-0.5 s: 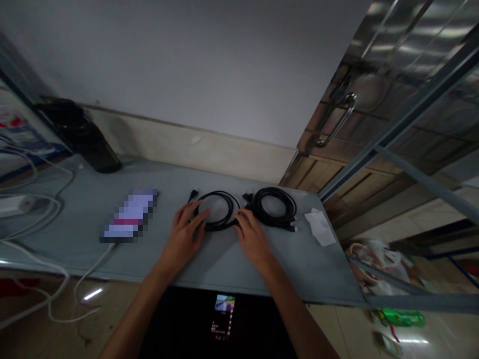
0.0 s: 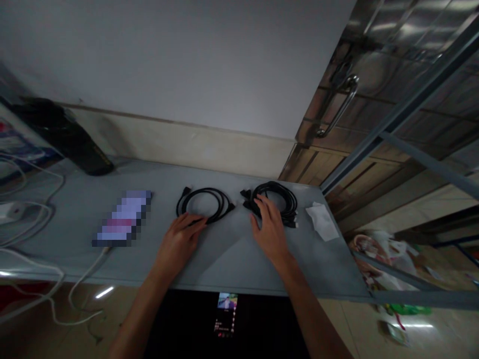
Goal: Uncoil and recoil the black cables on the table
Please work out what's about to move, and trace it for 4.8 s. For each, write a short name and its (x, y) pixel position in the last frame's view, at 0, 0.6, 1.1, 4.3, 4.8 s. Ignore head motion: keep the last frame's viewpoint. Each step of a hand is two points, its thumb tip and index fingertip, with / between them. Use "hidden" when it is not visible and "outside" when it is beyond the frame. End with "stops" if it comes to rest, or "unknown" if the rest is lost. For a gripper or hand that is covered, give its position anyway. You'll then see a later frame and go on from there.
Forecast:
black cable: (275, 199) (275, 199) (274, 199) (251, 273) (255, 261)
right hand: (254, 213)/(252, 200) (270, 213)/(268, 215) (274, 211)/(279, 215) (437, 302)/(403, 303) (325, 294)/(302, 280)

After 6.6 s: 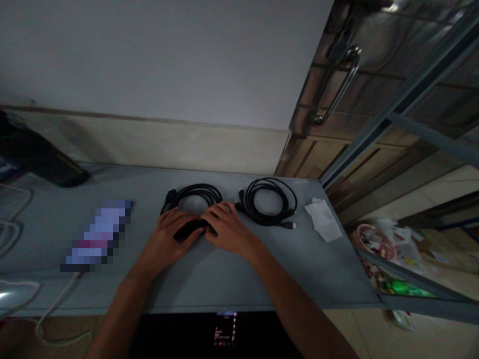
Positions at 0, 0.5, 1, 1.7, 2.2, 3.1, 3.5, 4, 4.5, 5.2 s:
black cable: (195, 206) (192, 204) (188, 198) (188, 198) (188, 198) (188, 198) (188, 198) (188, 198) (188, 198) hidden
black cable: (269, 201) (269, 201) (269, 201) (270, 199) (271, 200) (318, 174) (236, 281) (240, 278) (243, 276) (191, 199)
left hand: (200, 228)/(200, 220) (198, 226)/(197, 222) (193, 220)/(188, 212) (182, 218)/(184, 213) (183, 217)/(184, 213) (218, 278)/(210, 232) (186, 322)/(206, 300) unknown
right hand: (204, 230)/(200, 222) (218, 220)/(203, 214) (225, 207)/(220, 203) (262, 210)/(263, 214) (283, 201)/(282, 208) (469, 170)/(371, 203) (278, 280)/(259, 278) unknown

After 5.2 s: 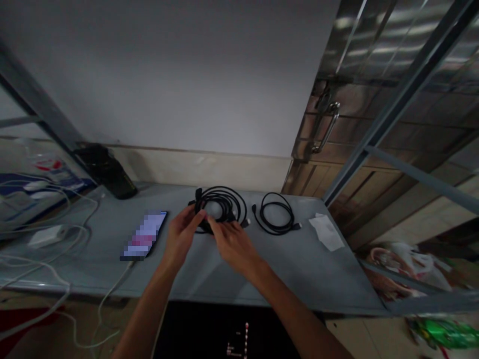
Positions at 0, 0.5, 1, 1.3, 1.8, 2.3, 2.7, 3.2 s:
left hand: (206, 211)/(205, 207) (203, 216)/(207, 209) (214, 216)/(211, 220) (211, 215)/(211, 220) (213, 216)/(210, 220) (226, 233)/(217, 225) (222, 226)/(217, 218) (216, 218)/(214, 215)
right hand: (215, 235)/(206, 221) (214, 230)/(213, 218) (218, 231)/(215, 222) (218, 228)/(215, 227) (224, 228)/(219, 216) (245, 215)/(248, 205) (268, 231)/(276, 225) (271, 226)/(278, 228)

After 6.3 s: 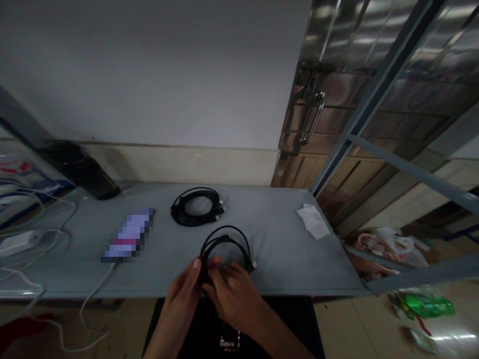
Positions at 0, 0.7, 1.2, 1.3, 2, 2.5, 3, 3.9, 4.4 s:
black cable: (225, 253) (203, 200) (201, 203) (201, 203) (205, 207) (213, 208) (223, 204) (227, 208) (226, 210)
left hand: (203, 262)/(211, 256) (191, 200)/(189, 194) (191, 207)/(188, 196) (192, 206)/(192, 199) (193, 210)/(187, 201) (205, 209)/(196, 194) (214, 206)/(213, 190) (219, 198)/(215, 192) (217, 196)/(215, 196)
right hand: (202, 290)/(204, 276) (201, 226)/(208, 216) (205, 225)/(206, 210) (206, 225)/(205, 209) (197, 238)/(204, 219) (200, 233)/(211, 220) (209, 233)/(224, 219) (237, 196)/(238, 193) (238, 198)/(238, 195)

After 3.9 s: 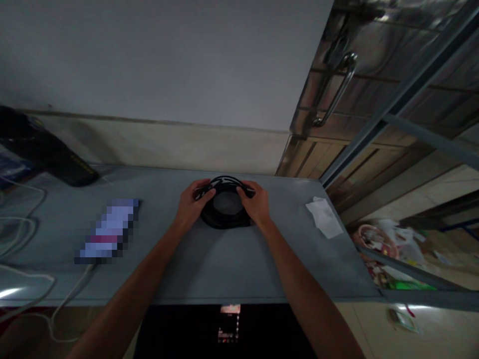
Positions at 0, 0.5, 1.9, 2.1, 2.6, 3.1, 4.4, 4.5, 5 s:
left hand: (217, 189)/(212, 182) (213, 188)/(212, 186) (199, 179)/(199, 182) (199, 179)/(200, 182) (195, 179)/(196, 181) stops
right hand: (238, 187)/(239, 183) (239, 189)/(239, 185) (255, 184)/(250, 183) (255, 184)/(249, 184) (257, 183)/(251, 183) (262, 181)/(256, 182) stops

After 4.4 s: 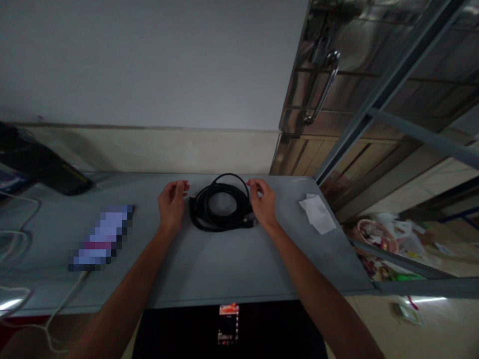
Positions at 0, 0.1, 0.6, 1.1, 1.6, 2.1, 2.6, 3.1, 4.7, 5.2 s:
black cable: (222, 202) (222, 202) (222, 202) (222, 202) (222, 202) (220, 202) (242, 193) (268, 194) hidden (219, 201)
left hand: (183, 182)/(187, 184) (182, 182)/(187, 184) (182, 182)/(187, 183) (182, 182)/(187, 183) (182, 182)/(187, 184) (182, 182)/(186, 184) (182, 182)/(187, 184) (179, 183)/(185, 184) (194, 193)/(211, 192) (195, 257)/(228, 243)
right hand: (253, 181)/(247, 183) (253, 181)/(247, 183) (252, 181)/(247, 183) (253, 181)/(247, 183) (254, 180)/(249, 183) (202, 241)/(210, 213) (228, 215)/(234, 205) (258, 215)/(263, 206) unknown

